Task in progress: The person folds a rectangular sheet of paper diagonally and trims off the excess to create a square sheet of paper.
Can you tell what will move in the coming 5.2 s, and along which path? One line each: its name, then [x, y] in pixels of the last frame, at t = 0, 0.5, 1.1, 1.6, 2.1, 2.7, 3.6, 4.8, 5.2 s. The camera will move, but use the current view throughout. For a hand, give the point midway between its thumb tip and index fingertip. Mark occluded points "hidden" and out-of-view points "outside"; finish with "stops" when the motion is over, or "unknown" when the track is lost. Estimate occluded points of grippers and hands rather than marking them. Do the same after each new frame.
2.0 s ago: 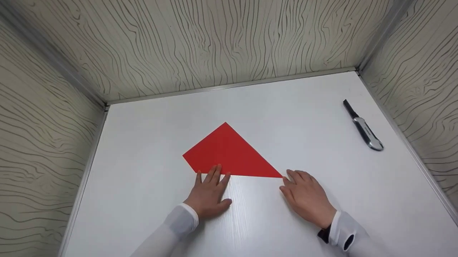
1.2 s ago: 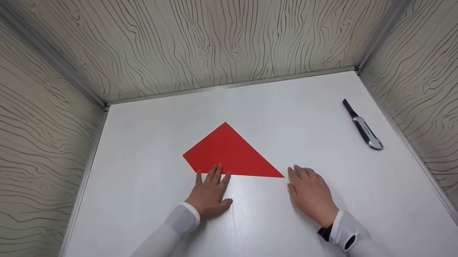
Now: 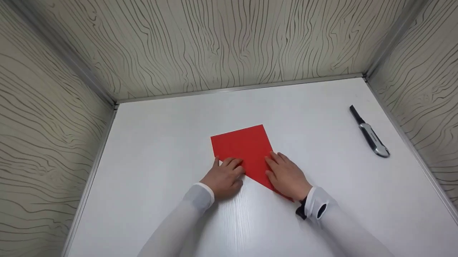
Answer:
red paper sheet: [250, 152] [253, 156] [253, 156] [253, 156] [253, 156] [253, 156] [254, 148] [259, 139] [261, 139]
left hand: [247, 184] [250, 179] [242, 170] [224, 161] [225, 159] [222, 154] [229, 154] [231, 145] [229, 150]
right hand: [272, 172] [279, 160] [278, 160] [278, 160] [278, 161] [278, 161] [279, 148] [287, 142] [290, 142]

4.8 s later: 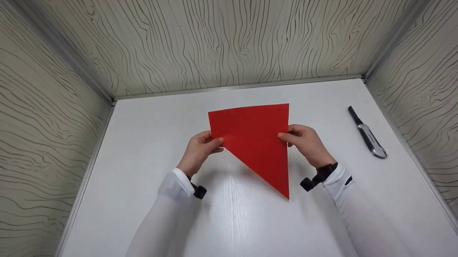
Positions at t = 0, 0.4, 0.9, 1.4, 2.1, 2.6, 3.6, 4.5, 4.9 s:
red paper sheet: [258, 138] [259, 138] [258, 137] [257, 135] [255, 137] [258, 140] [262, 152] stops
left hand: [230, 144] [228, 149] [226, 146] [226, 143] [224, 143] [225, 146] [226, 146] [220, 151] [220, 151]

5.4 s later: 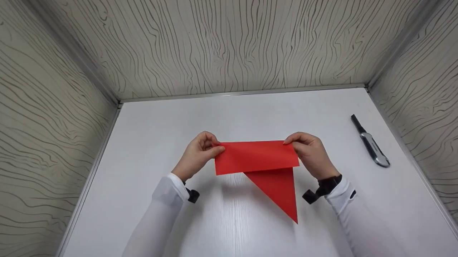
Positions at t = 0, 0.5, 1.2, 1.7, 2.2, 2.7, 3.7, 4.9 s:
red paper sheet: [263, 161] [260, 162] [261, 160] [258, 160] [257, 160] [256, 162] [251, 159] [249, 163]
left hand: [227, 152] [230, 157] [232, 156] [228, 153] [232, 155] [229, 155] [245, 155] [255, 158]
right hand: [292, 148] [292, 149] [287, 146] [284, 145] [283, 150] [282, 152] [273, 150] [269, 152]

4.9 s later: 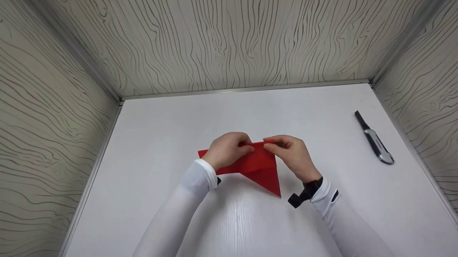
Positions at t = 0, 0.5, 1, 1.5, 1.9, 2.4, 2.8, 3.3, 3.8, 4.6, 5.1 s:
red paper sheet: [250, 160] [250, 155] [251, 158] [250, 158] [249, 157] [251, 156] [252, 151] [254, 151] [255, 150] [260, 150] [265, 148]
left hand: [257, 155] [260, 150] [266, 149] [262, 152] [259, 153] [257, 154] [256, 153] [255, 155] [252, 156] [241, 158] [239, 154]
right hand: [271, 149] [272, 149] [270, 150] [271, 149] [273, 149] [275, 148] [277, 146] [280, 145] [283, 145] [290, 144] [297, 142]

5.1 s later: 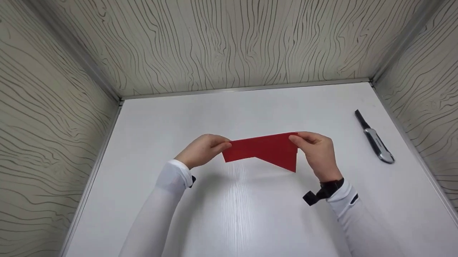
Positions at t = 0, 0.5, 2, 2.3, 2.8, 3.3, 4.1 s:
red paper sheet: [264, 148] [265, 148] [254, 153] [253, 153] [253, 155] [252, 152] [254, 157]
left hand: [238, 153] [236, 152] [266, 147] [265, 148] [265, 150] [265, 147] [267, 150]
right hand: [296, 142] [298, 142] [273, 148] [272, 148] [273, 148] [274, 147] [271, 150]

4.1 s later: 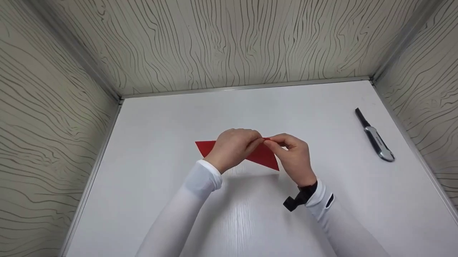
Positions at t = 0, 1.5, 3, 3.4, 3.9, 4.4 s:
red paper sheet: [254, 155] [256, 154] [257, 149] [259, 150] [262, 148] [264, 149]
left hand: [267, 149] [262, 153] [252, 153] [244, 153] [238, 154] [237, 155]
right hand: [271, 148] [279, 146] [281, 146] [285, 144] [292, 143] [296, 142]

